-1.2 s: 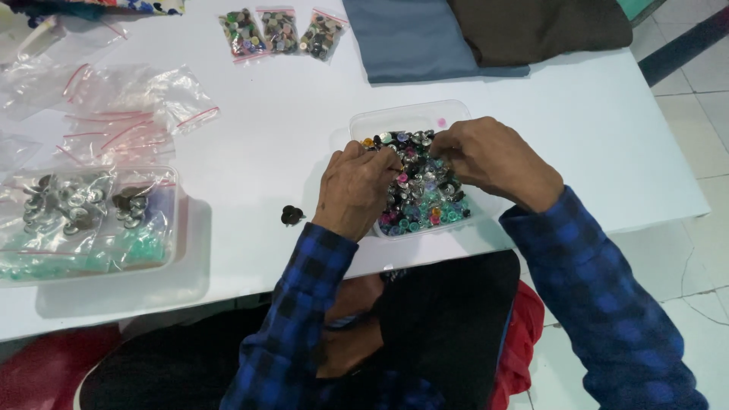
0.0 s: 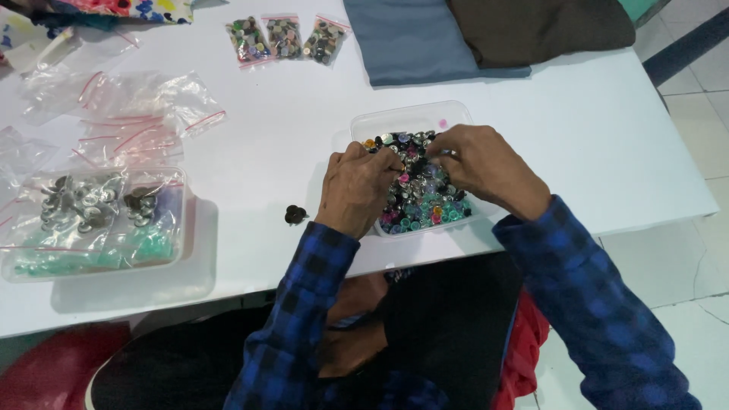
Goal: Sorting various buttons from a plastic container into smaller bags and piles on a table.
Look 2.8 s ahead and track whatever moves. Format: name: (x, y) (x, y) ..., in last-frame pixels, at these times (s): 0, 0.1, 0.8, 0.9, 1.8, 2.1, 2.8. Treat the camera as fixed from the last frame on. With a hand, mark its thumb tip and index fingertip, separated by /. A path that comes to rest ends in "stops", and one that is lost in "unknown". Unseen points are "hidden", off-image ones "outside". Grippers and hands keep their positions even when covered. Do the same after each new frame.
small dark button: hidden hidden (408, 168) (405, 171) (294, 249) (289, 231) (285, 224)
left hand: (396, 175)/(398, 171) (397, 176)/(398, 172) (394, 174)/(398, 171) (396, 175)/(397, 173) (269, 240)/(269, 240) (276, 237)/(273, 232) (279, 235)/(272, 221)
right hand: (438, 159)/(427, 153) (424, 162)/(410, 150) (415, 169)/(406, 163) (410, 175)/(403, 168) (300, 244)/(294, 244) (297, 230)/(296, 221) (297, 227)/(297, 205)

